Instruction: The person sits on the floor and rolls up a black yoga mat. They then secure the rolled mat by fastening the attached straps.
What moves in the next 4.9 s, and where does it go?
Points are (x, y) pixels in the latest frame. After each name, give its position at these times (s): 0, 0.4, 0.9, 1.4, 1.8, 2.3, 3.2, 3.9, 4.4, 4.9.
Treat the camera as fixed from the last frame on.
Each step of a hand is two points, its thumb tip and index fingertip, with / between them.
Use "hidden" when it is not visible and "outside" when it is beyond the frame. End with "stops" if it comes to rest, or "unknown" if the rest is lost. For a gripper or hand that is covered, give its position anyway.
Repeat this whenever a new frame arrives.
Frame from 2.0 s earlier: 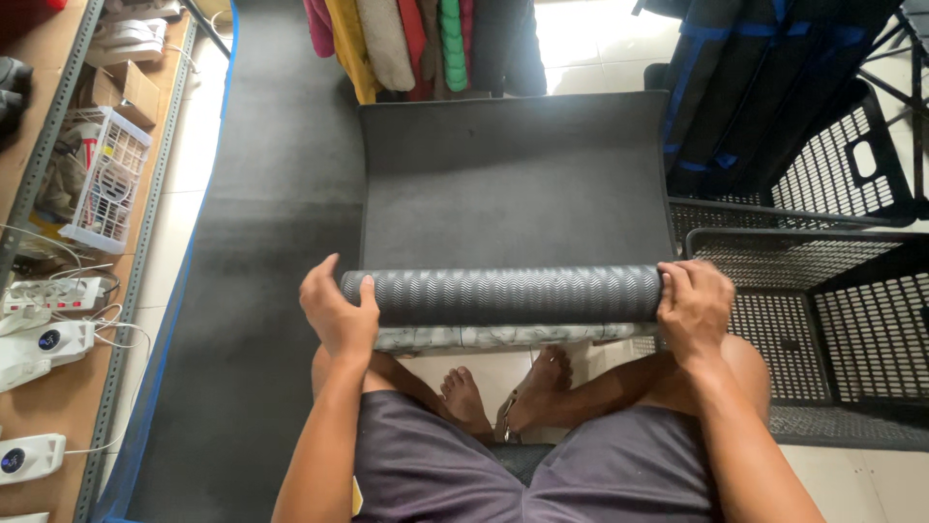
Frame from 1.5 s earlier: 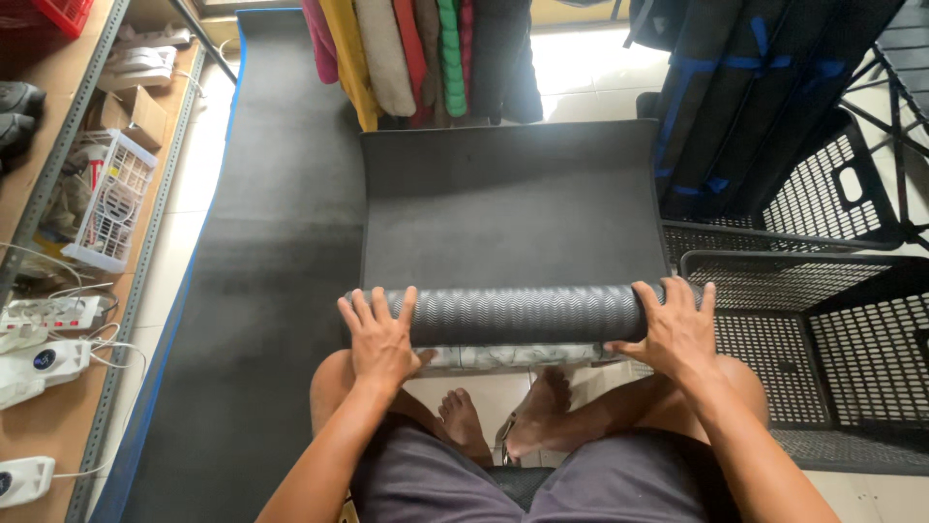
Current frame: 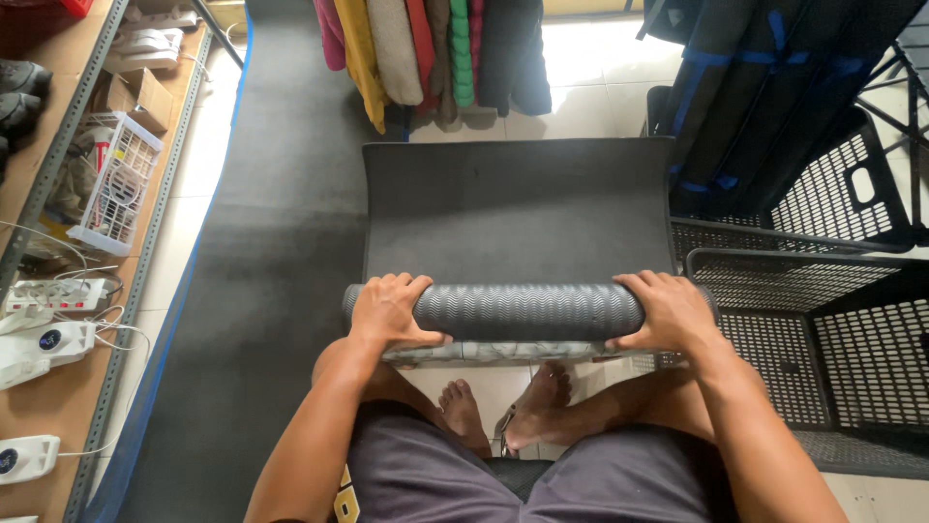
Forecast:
left hand: (443, 343)/(428, 290) (444, 347)/(428, 290) (470, 344)/(454, 282) (480, 339)/(473, 286) (480, 357)/(467, 300) (432, 356)/(412, 294) (434, 355)/(413, 294) (431, 349)/(412, 295) (430, 359)/(410, 309) (428, 361)/(407, 308)
right hand: (616, 349)/(614, 279) (578, 351)/(580, 280) (573, 347)/(575, 286) (575, 344)/(575, 288) (570, 354)/(569, 293) (575, 354)/(576, 297) (644, 355)/(655, 291) (628, 348)/(645, 286) (638, 357)/(637, 289) (620, 357)/(625, 289)

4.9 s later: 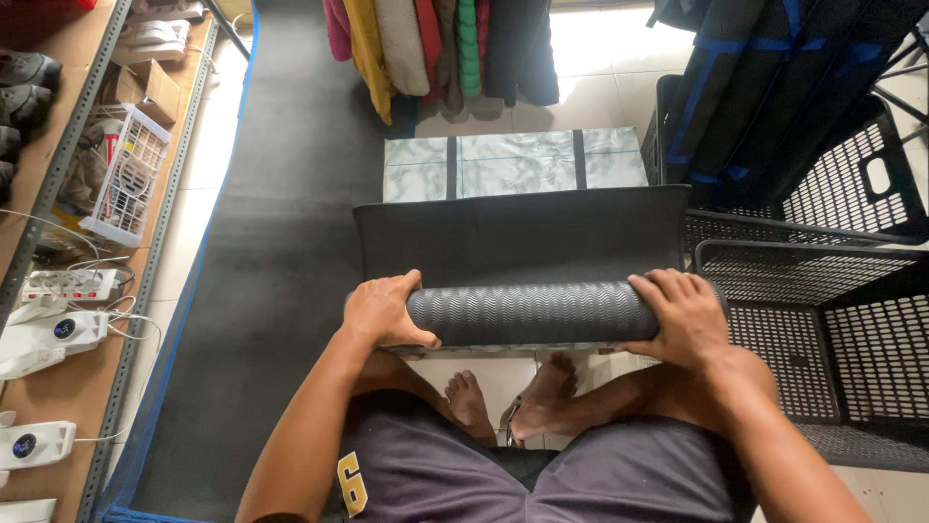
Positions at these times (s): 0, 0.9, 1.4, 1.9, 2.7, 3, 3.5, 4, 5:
left hand: (434, 349)/(413, 297) (456, 341)/(438, 282) (448, 336)/(441, 279) (455, 339)/(445, 281) (464, 335)/(457, 277) (464, 335)/(457, 277) (476, 332)/(466, 277) (477, 331)/(464, 275) (476, 336)/(488, 269)
right hand: (626, 347)/(632, 278) (610, 339)/(616, 264) (604, 336)/(610, 271) (602, 346)/(603, 275) (594, 343)/(591, 275) (581, 338)/(582, 274) (582, 338)/(582, 275) (567, 339)/(578, 270) (566, 333)/(574, 268)

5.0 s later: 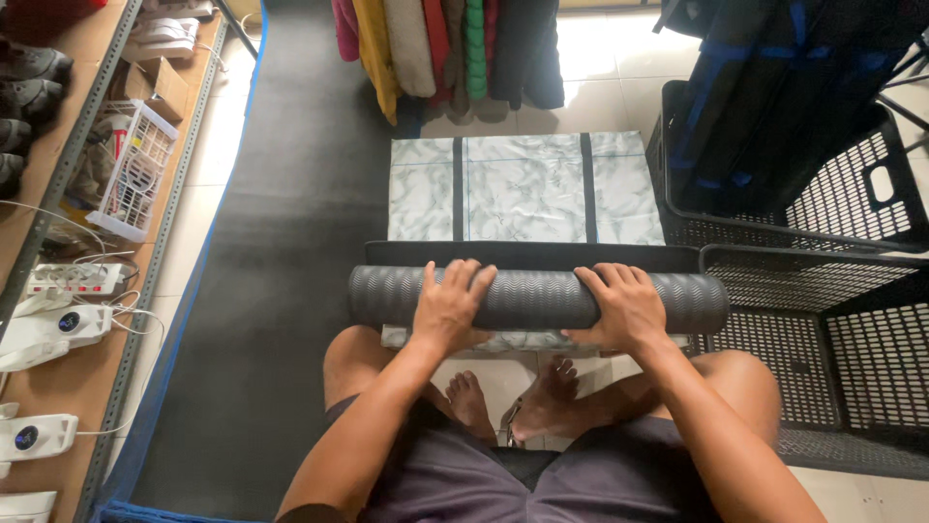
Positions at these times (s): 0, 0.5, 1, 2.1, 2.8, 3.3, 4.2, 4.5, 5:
black yoga mat with straps: (537, 299) (535, 293) (535, 305) (516, 263) (511, 287) (513, 305) (513, 307) (516, 309) (520, 310)
left hand: (480, 336)/(493, 269) (488, 323)/(492, 266) (495, 338)/(485, 279) (474, 289)/(465, 236) (476, 306)/(462, 272) (493, 342)/(472, 292) (556, 337)/(579, 272) (563, 333)/(584, 276) (570, 302)/(607, 278)
right hand: (569, 334)/(579, 270) (573, 331)/(576, 267) (576, 341)/(574, 278) (556, 299)/(570, 228) (591, 314)/(613, 255) (590, 335)/(605, 282) (589, 328)/(618, 279) (595, 321)/(599, 282) (597, 325)/(601, 287)

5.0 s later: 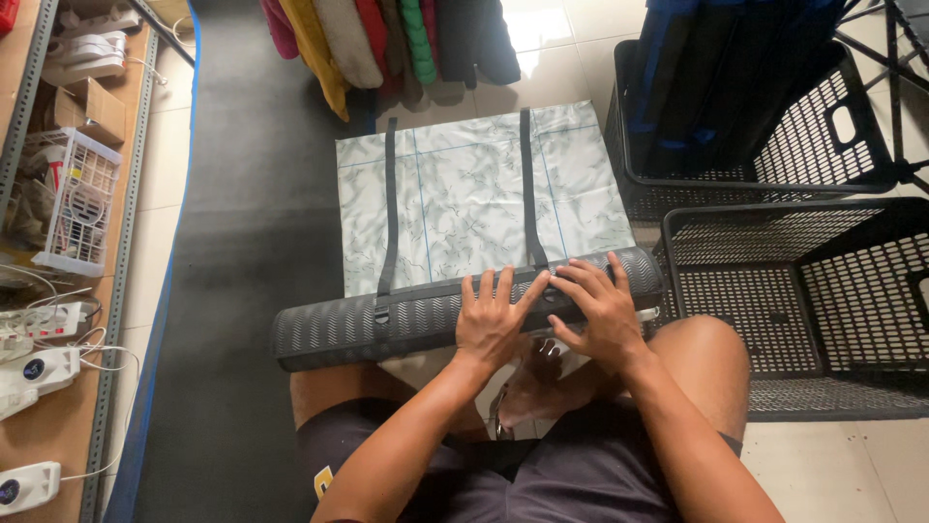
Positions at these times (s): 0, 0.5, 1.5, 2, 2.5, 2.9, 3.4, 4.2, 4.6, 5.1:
black yoga mat with straps: (467, 312) (467, 307) (494, 291) (471, 287) (472, 289) (476, 304) stops
left hand: (518, 298)/(550, 270) (518, 328)/(536, 267) (525, 331)/(537, 254) (532, 308)/(537, 243) (532, 311)/(539, 241) (542, 330)/(549, 271) (557, 330)/(556, 283) (551, 315)/(554, 286) (553, 295)/(552, 281) (548, 278)/(549, 272)
right hand: (550, 316)/(549, 278) (576, 304)/(599, 256) (563, 314)/(556, 324) (567, 317)/(545, 330) (587, 310)/(573, 326) (594, 303)/(575, 315) (584, 312)/(574, 288) (619, 272)/(612, 262) (586, 294)/(578, 308) (571, 298)/(570, 313)

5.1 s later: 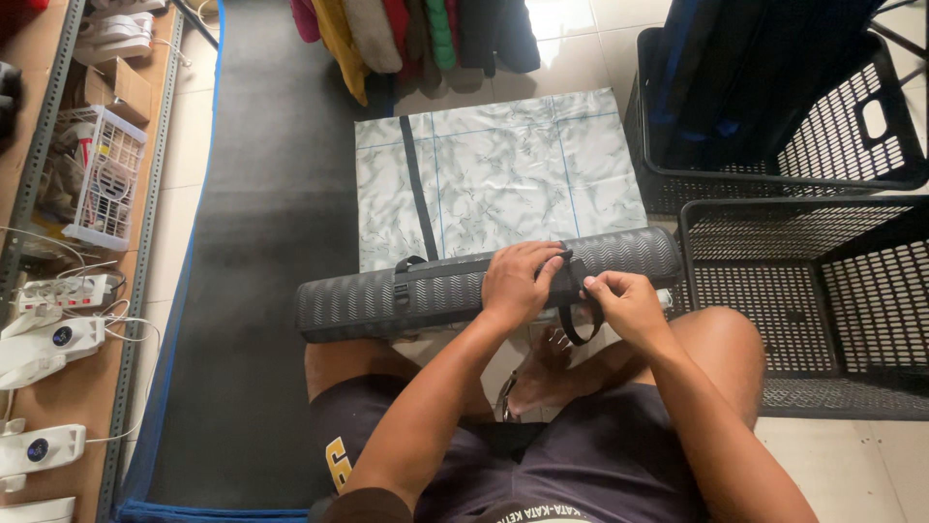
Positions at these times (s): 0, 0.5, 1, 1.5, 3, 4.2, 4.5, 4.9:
left hand: (561, 259)/(562, 254) (564, 264)/(565, 256) (567, 267)/(565, 257) (566, 268)/(566, 256) (563, 266)/(562, 265) (552, 290)/(556, 258) (570, 301)/(559, 259) (562, 297)/(559, 263)
right hand: (584, 281)/(581, 296) (586, 276)/(583, 295) (584, 278)/(579, 290) (584, 277)/(579, 280) (579, 282)/(581, 276) (567, 230)/(565, 225) (568, 206)/(567, 200) (580, 192)/(578, 189)

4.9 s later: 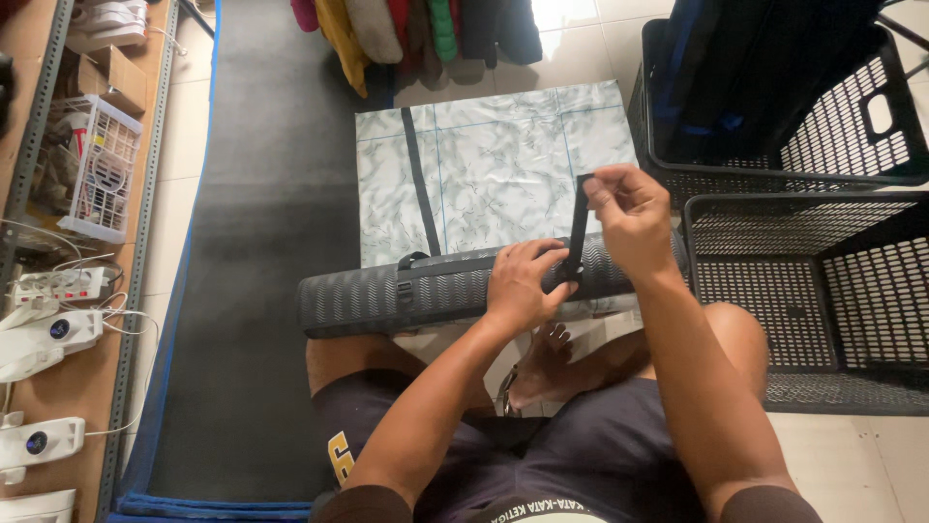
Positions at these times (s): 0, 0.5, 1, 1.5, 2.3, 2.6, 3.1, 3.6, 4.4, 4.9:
left hand: (571, 290)/(567, 256) (571, 289)/(569, 254) (567, 275)/(568, 255) (576, 271)/(555, 261) (577, 271)/(562, 261) (578, 272)/(563, 260) (576, 272)/(565, 251) (578, 271)/(574, 255) (576, 267)/(576, 254) (575, 260)/(578, 250)
right hand: (592, 183)/(590, 180) (600, 184)/(601, 180) (622, 217)/(610, 222) (603, 246)/(604, 237) (592, 252)/(590, 245) (589, 255)/(589, 250) (591, 259)/(589, 253) (591, 257)/(590, 253) (592, 250)/(591, 251) (592, 248)/(586, 248)

